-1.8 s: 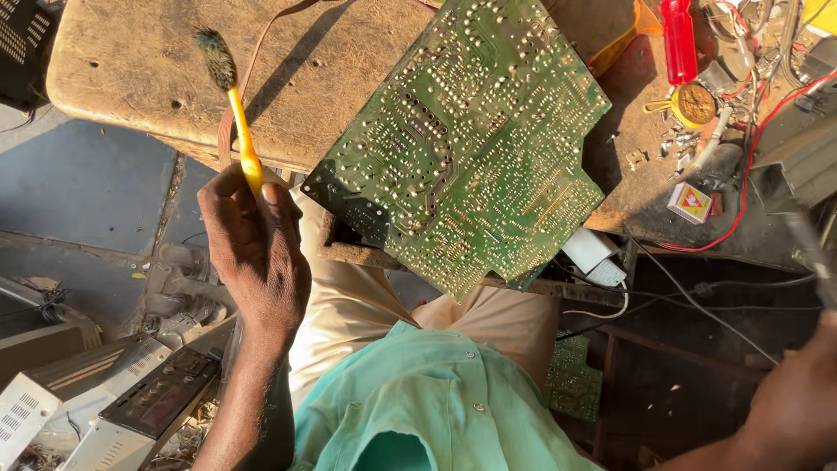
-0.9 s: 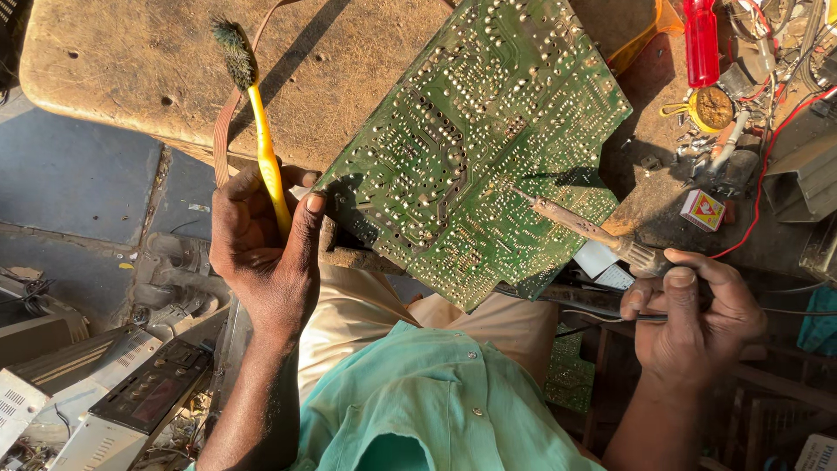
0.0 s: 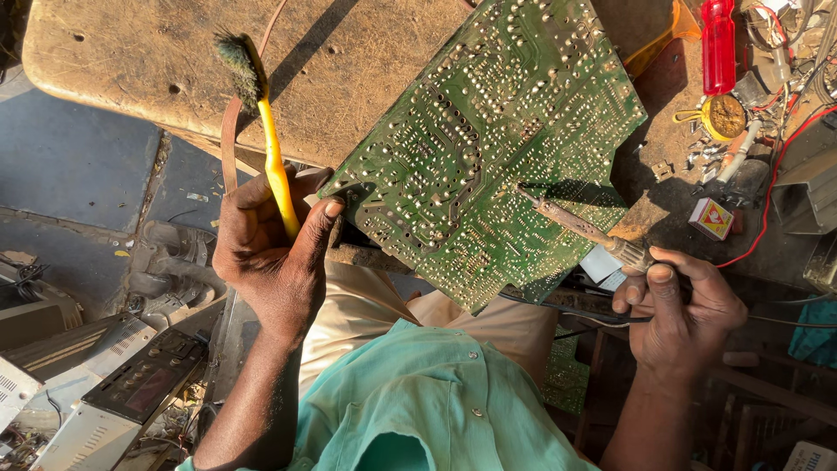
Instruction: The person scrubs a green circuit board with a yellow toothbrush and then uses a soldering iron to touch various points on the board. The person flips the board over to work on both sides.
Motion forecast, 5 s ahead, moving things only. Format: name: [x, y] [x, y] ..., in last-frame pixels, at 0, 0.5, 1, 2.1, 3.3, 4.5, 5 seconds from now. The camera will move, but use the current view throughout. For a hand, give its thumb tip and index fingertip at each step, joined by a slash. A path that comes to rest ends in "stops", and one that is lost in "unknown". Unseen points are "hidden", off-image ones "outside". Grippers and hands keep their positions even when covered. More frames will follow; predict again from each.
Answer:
yellow toothbrush: [269, 136] [328, 147] [502, 191] [505, 195] [272, 144] [296, 148] [276, 144]
soldering iron: [612, 245] [609, 241] [595, 236] [590, 236] [602, 252] [601, 249] [595, 251]
left hand: [328, 203]/[285, 177] [320, 216]/[290, 182] [456, 286]/[469, 212] [473, 281]/[488, 214] [319, 206]/[267, 160] [336, 220]/[291, 166] [323, 208]/[267, 176]
right hand: [656, 267]/[651, 261] [650, 260]/[648, 253] [635, 256]/[633, 246] [631, 258]/[625, 249] [660, 283]/[642, 280] [647, 272]/[638, 271] [637, 273]/[631, 267]

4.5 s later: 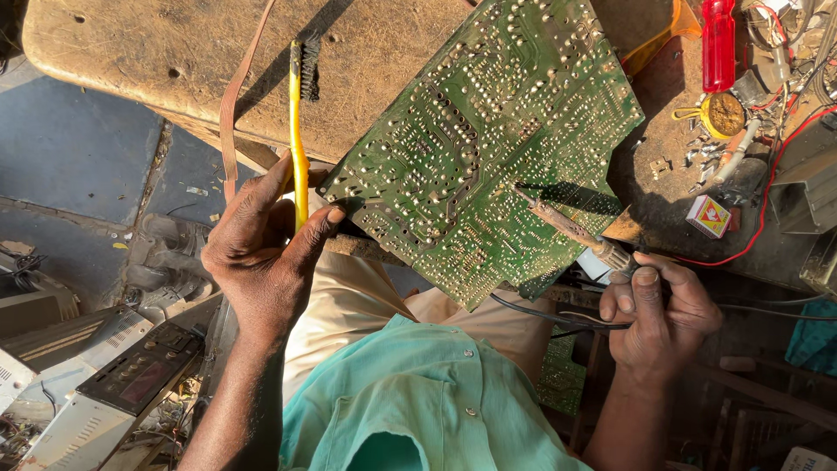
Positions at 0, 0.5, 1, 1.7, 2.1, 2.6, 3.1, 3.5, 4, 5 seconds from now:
yellow toothbrush: [297, 137] [277, 131] [508, 183] [542, 261] [496, 170] [299, 142] [302, 138] [303, 136] [303, 138] [495, 179]
soldering iron: [599, 246] [593, 248] [586, 243] [691, 265] [687, 267] [593, 249] stops
left hand: [335, 211]/[291, 156] [322, 197]/[267, 162] [475, 281]/[481, 209] [506, 321]/[538, 260] [461, 306]/[471, 276] [336, 211]/[291, 161] [343, 207]/[297, 157] [345, 211]/[306, 165] [348, 212]/[306, 166] [464, 273]/[466, 201]
right hand: [644, 269]/[635, 268] [633, 270]/[628, 264] [626, 269]/[624, 259] [718, 309]/[691, 307] [731, 320]/[701, 311] [645, 281]/[634, 271] [639, 279]/[629, 272] [641, 279]/[628, 272] [638, 279]/[627, 275] [633, 271]/[628, 262]

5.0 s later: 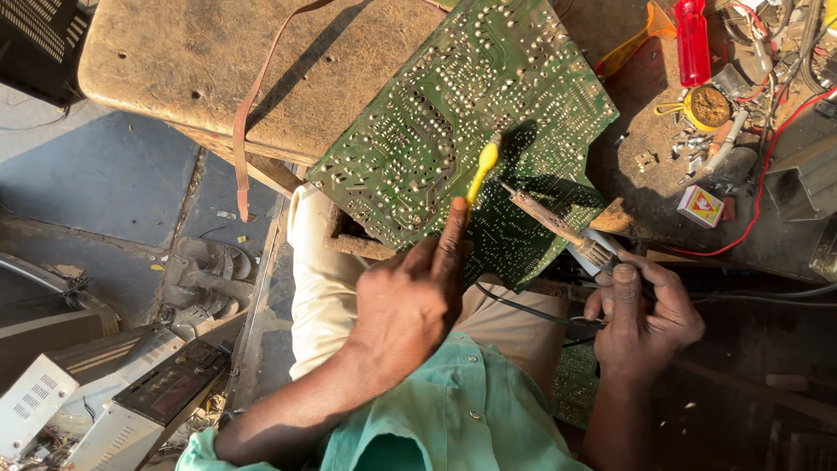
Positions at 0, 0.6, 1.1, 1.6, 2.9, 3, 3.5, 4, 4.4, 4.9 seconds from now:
yellow toothbrush: [479, 179] [478, 167] [453, 188] [306, 141] [460, 167] [490, 182] [518, 232] [294, 147] [305, 146] [311, 151]
soldering iron: [582, 243] [715, 264] [609, 252] [584, 250] [582, 251] [580, 251] [636, 252] [581, 253] stops
left hand: [455, 270]/[451, 199] [455, 292]/[466, 236] [423, 259]/[428, 207] [331, 204]/[296, 159] [441, 256]/[430, 187] [461, 261]/[466, 182] [439, 296]/[466, 244] [321, 207]/[290, 164] [328, 207]/[300, 166] [334, 211]/[302, 164]
right hand: [623, 266]/[619, 258] [750, 316]/[710, 307] [653, 283]/[639, 273] [632, 278]/[623, 269] [626, 278]/[619, 269] [624, 280]/[619, 272] [682, 293]/[663, 287] [627, 280]/[615, 274] [622, 281]/[613, 273] [621, 284]/[611, 275]

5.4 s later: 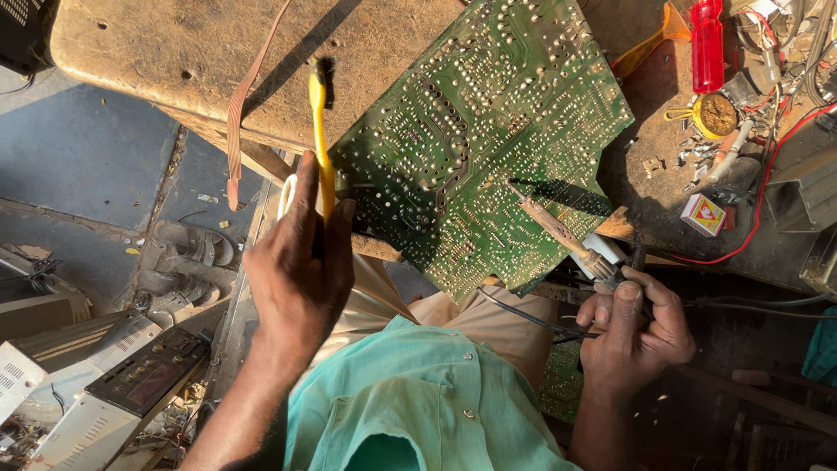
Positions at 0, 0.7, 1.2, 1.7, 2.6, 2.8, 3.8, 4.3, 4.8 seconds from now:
yellow toothbrush: [322, 147] [501, 206] [515, 287] [325, 146] [331, 140] [343, 149] [475, 159] [495, 224] [320, 162]
soldering iron: [588, 256] [634, 264] [630, 266] [590, 251] [589, 243] [592, 240] [679, 293] [635, 260] [588, 248]
left hand: [348, 209]/[303, 152] [466, 300]/[495, 235] [460, 322]/[494, 273] [342, 210]/[312, 149] [347, 205]/[321, 150] [371, 220]/[332, 155] [451, 286]/[487, 199] [452, 286]/[476, 236] [331, 212]/[308, 156]
right hand: [625, 285]/[623, 276] [671, 305]/[655, 296] [674, 304]/[655, 296] [636, 280]/[625, 273] [629, 269]/[626, 261] [634, 264]/[628, 259] [726, 332]/[694, 326] [682, 289]/[660, 289] [640, 276]/[627, 274]

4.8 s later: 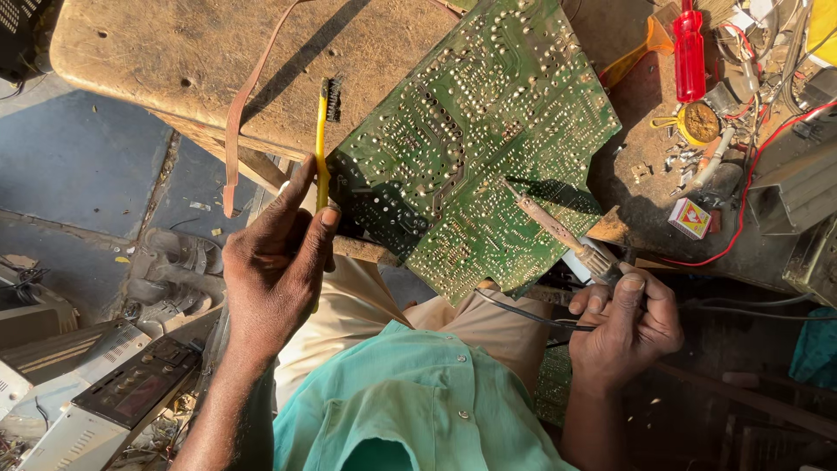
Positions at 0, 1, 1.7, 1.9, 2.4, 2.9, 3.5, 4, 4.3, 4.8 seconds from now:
yellow toothbrush: [322, 167] [471, 189] [484, 169] [508, 227] [310, 154] [315, 153] [329, 161] [488, 189] [488, 199] [487, 168]
soldering iron: [582, 251] [583, 252] [684, 262] [621, 256] [584, 252] [579, 250] [581, 249] [575, 247] [575, 249] [662, 278]
left hand: [333, 217]/[310, 162] [459, 265]/[459, 195] [445, 298]/[467, 256] [464, 303]/[483, 259] [337, 211]/[297, 155] [338, 211]/[303, 158] [356, 221]/[311, 165] [451, 286]/[463, 207] [455, 291]/[467, 216] [449, 272]/[465, 194]
right hand: [632, 278]/[620, 275] [629, 277]/[623, 272] [718, 307]/[687, 304] [669, 292]/[649, 287] [624, 276]/[624, 272] [617, 272]/[613, 270] [617, 272]/[617, 267] [608, 269]/[608, 265] [611, 274]/[607, 270] [703, 322]/[681, 317]

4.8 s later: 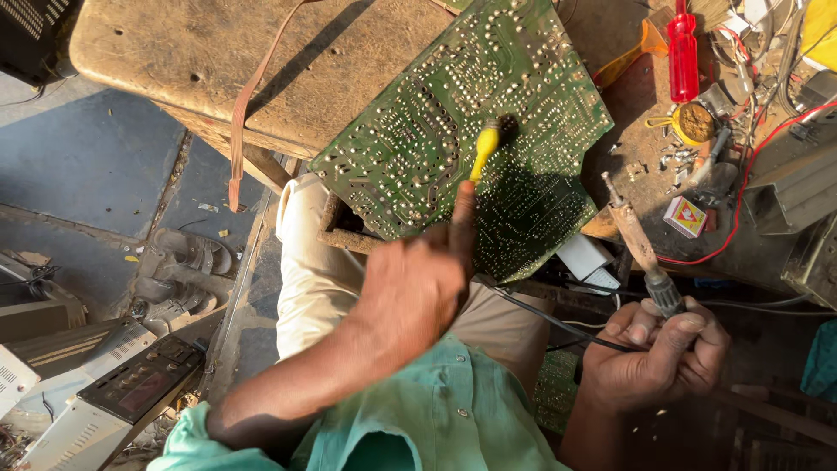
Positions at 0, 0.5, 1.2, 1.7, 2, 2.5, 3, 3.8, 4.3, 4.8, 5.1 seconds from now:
yellow toothbrush: [479, 165] [351, 145] [303, 149] [312, 153] [320, 157] [468, 184] [484, 211] [319, 165] [309, 162] [315, 164] [366, 172]
soldering iron: [654, 272] [582, 253] [575, 250] [572, 250] [570, 241] [569, 242] [694, 271] [577, 246] stops
left hand: [442, 267]/[457, 191] [370, 214]/[335, 158] [329, 206]/[289, 153] [336, 209]/[299, 158] [345, 211]/[307, 161] [449, 270]/[447, 198] [429, 290]/[461, 215] [336, 215]/[309, 160] [328, 211]/[297, 160] [329, 211]/[301, 159] [382, 247]/[353, 178]
right hand: [694, 315]/[673, 311] [624, 278]/[620, 276] [616, 273]/[609, 273] [610, 271]/[606, 268] [606, 260]/[606, 256] [603, 261]/[605, 258] [726, 316]/[697, 317] [617, 271]/[618, 269] [609, 268]/[607, 265] [611, 264]/[608, 263] [610, 263]/[608, 259]

